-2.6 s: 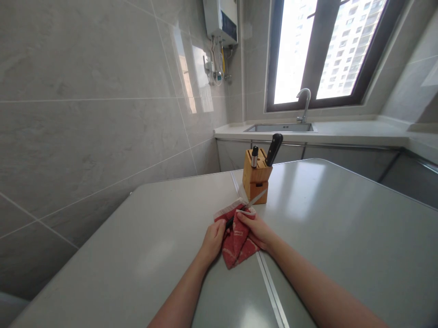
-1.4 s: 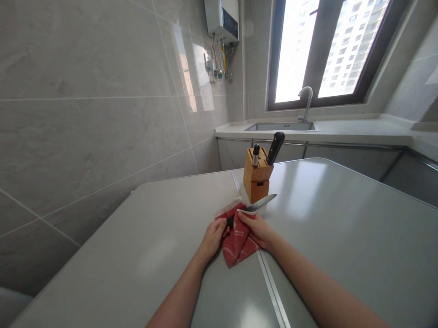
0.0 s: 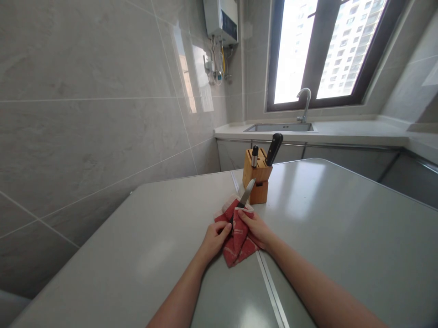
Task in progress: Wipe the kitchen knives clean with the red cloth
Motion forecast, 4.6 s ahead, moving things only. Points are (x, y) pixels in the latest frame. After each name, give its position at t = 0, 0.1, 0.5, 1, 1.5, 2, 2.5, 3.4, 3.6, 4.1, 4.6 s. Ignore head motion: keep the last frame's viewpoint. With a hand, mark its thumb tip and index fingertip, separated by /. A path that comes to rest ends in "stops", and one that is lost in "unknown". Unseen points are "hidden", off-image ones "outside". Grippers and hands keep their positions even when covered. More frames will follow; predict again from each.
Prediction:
left hand: (232, 224)/(232, 235) (232, 224)/(233, 235) (232, 224)/(232, 234) (230, 222)/(231, 234) (227, 219)/(229, 234) (228, 221)/(229, 225) (225, 219)/(227, 232) (229, 221)/(232, 232) (227, 220)/(232, 233) (224, 218)/(228, 235) (223, 218)/(229, 229)
right hand: (240, 211)/(236, 209) (238, 213)/(235, 210) (233, 222)/(230, 214) (235, 217)/(232, 214) (240, 210)/(235, 211) (241, 208)/(236, 209) (241, 210)/(235, 210) stops

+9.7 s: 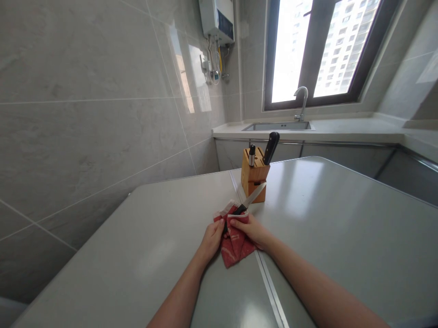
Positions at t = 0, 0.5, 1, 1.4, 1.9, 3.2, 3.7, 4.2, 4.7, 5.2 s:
left hand: (225, 219)/(229, 232) (228, 221)/(226, 223) (230, 223)/(228, 224) (229, 222)/(228, 227) (227, 221)/(228, 231) (227, 221)/(228, 232) (225, 219)/(226, 231) (221, 216)/(222, 231) (228, 221)/(223, 213) (227, 222)/(225, 215)
right hand: (232, 222)/(229, 215) (235, 214)/(232, 212) (235, 214)/(232, 211) (235, 215)/(232, 212) (233, 217)/(230, 214) (230, 225)/(227, 214) (234, 217)/(231, 213) (239, 209)/(234, 210) (242, 205)/(236, 207) (242, 205)/(237, 207)

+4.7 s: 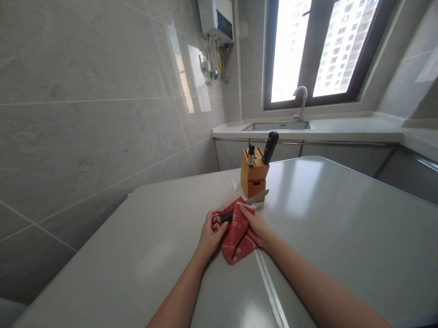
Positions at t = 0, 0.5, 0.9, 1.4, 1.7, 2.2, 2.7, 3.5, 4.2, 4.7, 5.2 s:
left hand: (228, 221)/(223, 214) (227, 222)/(225, 215) (225, 219)/(223, 215) (224, 219)/(224, 216) (223, 218)/(225, 221) (224, 219)/(228, 224) (227, 220)/(229, 227) (228, 221)/(230, 229) (229, 223)/(228, 234) stops
right hand: (242, 205)/(236, 207) (242, 205)/(237, 207) (242, 206)/(236, 207) (242, 206)/(236, 207) (242, 206)/(237, 205) (242, 206)/(238, 205) (240, 208)/(236, 207) (239, 208)/(235, 208) (237, 212)/(233, 210) (234, 215)/(231, 211) (230, 222)/(225, 214)

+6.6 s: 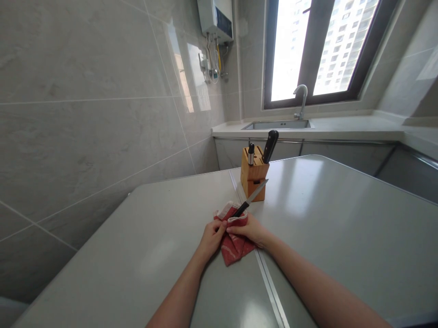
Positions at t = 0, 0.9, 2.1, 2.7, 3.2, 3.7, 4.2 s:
right hand: (228, 230)/(227, 217) (229, 227)/(227, 215) (231, 220)/(227, 214) (234, 213)/(230, 215) (238, 207)/(232, 212) (238, 207)/(234, 209) (239, 206)/(235, 209)

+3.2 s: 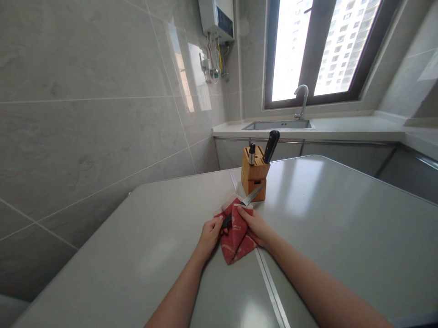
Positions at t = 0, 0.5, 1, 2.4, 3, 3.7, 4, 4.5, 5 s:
left hand: (223, 216)/(227, 231) (228, 220)/(229, 233) (226, 227)/(228, 232) (224, 217)/(228, 226) (228, 220)/(224, 223) (222, 218)/(221, 227) stops
right hand: (239, 207)/(232, 211) (239, 207)/(234, 209) (240, 206)/(235, 208) (241, 205)/(236, 208) (242, 204)/(237, 205) (244, 202)/(240, 203) stops

